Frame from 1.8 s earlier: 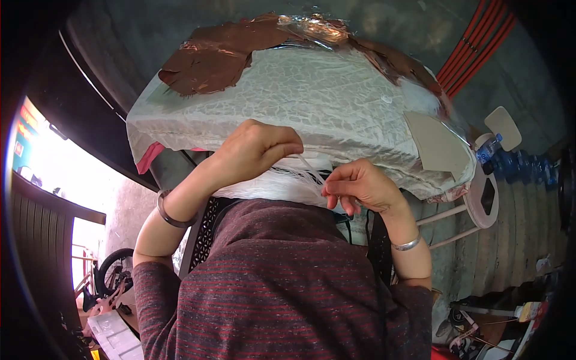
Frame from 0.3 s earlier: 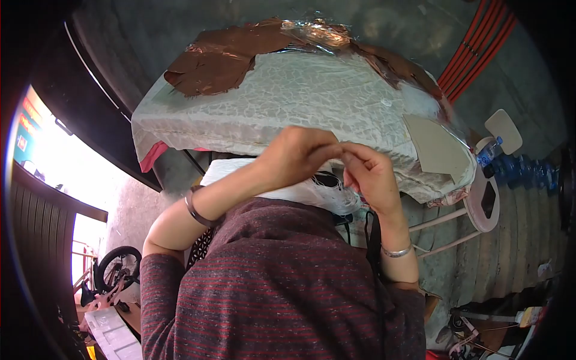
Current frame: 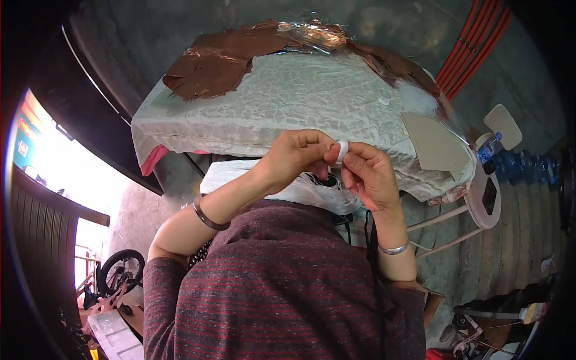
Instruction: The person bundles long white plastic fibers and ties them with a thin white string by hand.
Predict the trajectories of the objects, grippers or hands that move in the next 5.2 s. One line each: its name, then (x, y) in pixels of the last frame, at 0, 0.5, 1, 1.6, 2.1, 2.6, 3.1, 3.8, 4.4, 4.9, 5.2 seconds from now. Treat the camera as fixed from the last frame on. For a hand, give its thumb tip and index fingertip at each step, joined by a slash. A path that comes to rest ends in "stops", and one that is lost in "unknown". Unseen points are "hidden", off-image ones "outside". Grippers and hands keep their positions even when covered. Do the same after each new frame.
thin white string: (342, 150) (333, 149) (337, 158) (333, 160) (334, 159) (333, 164) (391, 105) (385, 103) stops
thin white string: hidden hidden hidden hidden hidden hidden hidden (334, 180) (358, 179) (438, 230) (458, 239)
left hand: (332, 146)/(335, 152) (327, 144)/(339, 135) (333, 158)/(329, 154) (333, 154)/(334, 162) (331, 157)/(333, 155) (330, 154)/(336, 165) (312, 160)/(323, 160) (305, 194)/(311, 182) (306, 194)/(310, 183) (361, 211)/(380, 176) (396, 236)/(404, 222)
right hand: (345, 157)/(333, 151) (340, 161)/(337, 137) (333, 168)/(331, 160) (345, 159)/(347, 152) (343, 161)/(344, 154) (345, 159)/(343, 153) (395, 107)/(394, 103) (340, 178)/(340, 181) (379, 172)/(375, 173) (509, 248)/(510, 240) (518, 267)/(523, 256)

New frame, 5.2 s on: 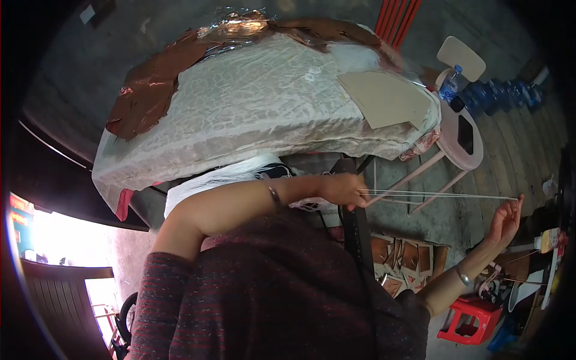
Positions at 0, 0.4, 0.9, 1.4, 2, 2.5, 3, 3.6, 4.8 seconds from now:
thin white string: (436, 194) (421, 182) (434, 97) (188, 138) (246, 142) (253, 133) (279, 141) (279, 150) (281, 140)
left hand: (360, 210)/(368, 191) (362, 110)/(360, 116) (386, 96)/(381, 101) (146, 99)/(218, 85) (243, 163)/(248, 166) (245, 129)/(253, 134) (270, 142)/(275, 147) (273, 137)/(278, 138) (276, 142)/(284, 143)
right hand: (517, 207)/(520, 194) (513, 238)/(513, 232) (480, 123)/(464, 118) (200, 139)/(197, 131) (249, 125)/(236, 126) (263, 140)/(252, 141) (284, 140)/(275, 141) (288, 145)/(280, 139) (281, 149)/(279, 143)

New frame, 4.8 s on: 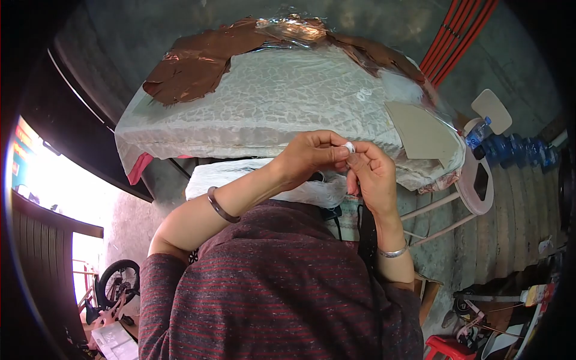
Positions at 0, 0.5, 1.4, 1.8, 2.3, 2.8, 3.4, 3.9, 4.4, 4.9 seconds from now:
thin white string: (349, 148) (350, 152) (343, 157) (345, 152) (356, 139) (363, 95) (364, 97) hidden hidden hidden
left hand: (346, 148)/(350, 151) (345, 153)/(342, 157) (342, 148)/(338, 160) (341, 147)/(339, 148) (335, 155)/(338, 133) (301, 174)/(305, 167) (301, 197)/(304, 186) (301, 196)/(305, 185) (306, 175)/(306, 173) (308, 173)/(309, 168)
right hand: (348, 155)/(344, 150) (354, 158)/(354, 152) (349, 158)/(354, 148) (365, 144)/(348, 146) (360, 128)/(358, 129) (366, 103)/(366, 97) (329, 176)/(329, 179) (352, 178)/(351, 180) (346, 184)/(348, 183) (329, 174)/(329, 178)

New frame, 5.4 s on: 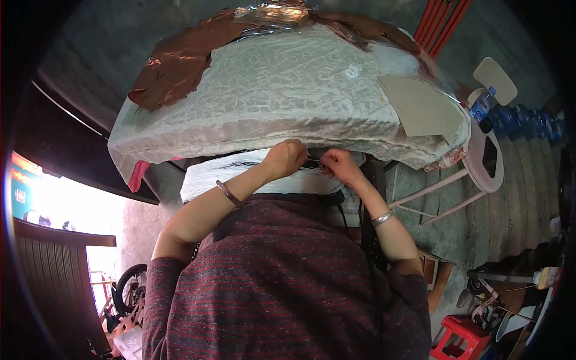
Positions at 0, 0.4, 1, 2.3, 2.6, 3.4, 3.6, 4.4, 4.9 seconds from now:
thin white string: (313, 163) (319, 151) (417, 176) (446, 133) (425, 194) (271, 114) (241, 128) (261, 152) (263, 168)
left hand: (305, 158)/(302, 156) (312, 147)/(309, 148) (376, 185)/(389, 166) (386, 63)/(386, 71) (417, 96)/(413, 88) (218, 153)/(230, 164) (173, 189)/(182, 196) (232, 169)/(246, 180) (235, 150)/(244, 158)
right hand: (321, 159)/(321, 162) (331, 155)/(328, 157) (468, 175)/(464, 174) (510, 253)/(511, 254) (512, 179)/(510, 176) (332, 31)/(318, 36) (368, 7)/(350, 15) (289, 137)/(283, 132) (287, 185)/(282, 185)

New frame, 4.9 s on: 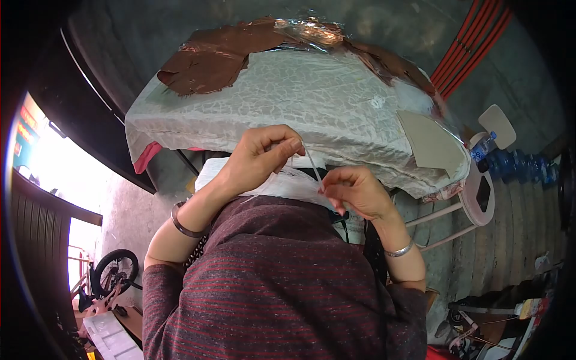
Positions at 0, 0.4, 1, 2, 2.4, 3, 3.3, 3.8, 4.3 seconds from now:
thin white string: (313, 167) (339, 162) (338, 172) (351, 156) (348, 165) (348, 170) (350, 167) (348, 172) (350, 168)
left hand: (298, 145)/(300, 155) (321, 181)/(322, 181) (321, 155)/(323, 155) (341, 159)/(345, 169) (338, 164)/(345, 158) (340, 170)/(342, 170) (339, 167)/(337, 172) (346, 170)/(341, 185) (341, 166)/(338, 170)
right hand: (327, 187)/(322, 187) (341, 155)/(334, 156) (347, 178)/(338, 180) (352, 174)/(342, 155) (345, 175)/(339, 173) (344, 177)/(344, 170) (354, 171)/(357, 162) (351, 174)/(355, 166) (367, 164)/(362, 156)

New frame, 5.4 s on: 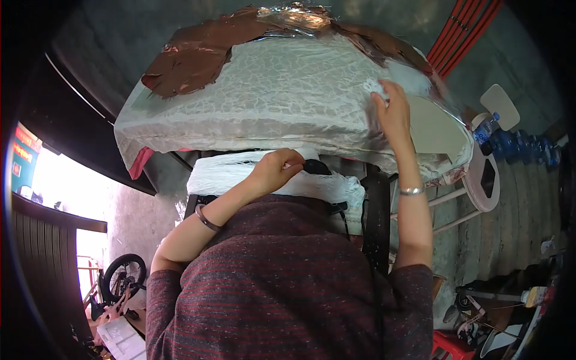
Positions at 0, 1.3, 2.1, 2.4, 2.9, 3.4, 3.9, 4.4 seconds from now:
thin white string: hidden (307, 164) (379, 179) (392, 176) (425, 225) (443, 206) (436, 172) (336, 130)
left hand: (301, 167)/(301, 162) (310, 164)/(310, 165) (302, 166)/(303, 165) (302, 168)/(303, 166) (333, 186)/(340, 170) (408, 160)/(404, 163) (436, 116)/(429, 110) (304, 113)/(301, 109)
right hand: (376, 94)/(379, 88) (308, 158)/(307, 164) (404, 182)/(404, 180) (434, 181)/(434, 174) (497, 248)/(497, 249) (494, 289)/(496, 289) (476, 235)/(479, 225) (387, 137)/(376, 136)

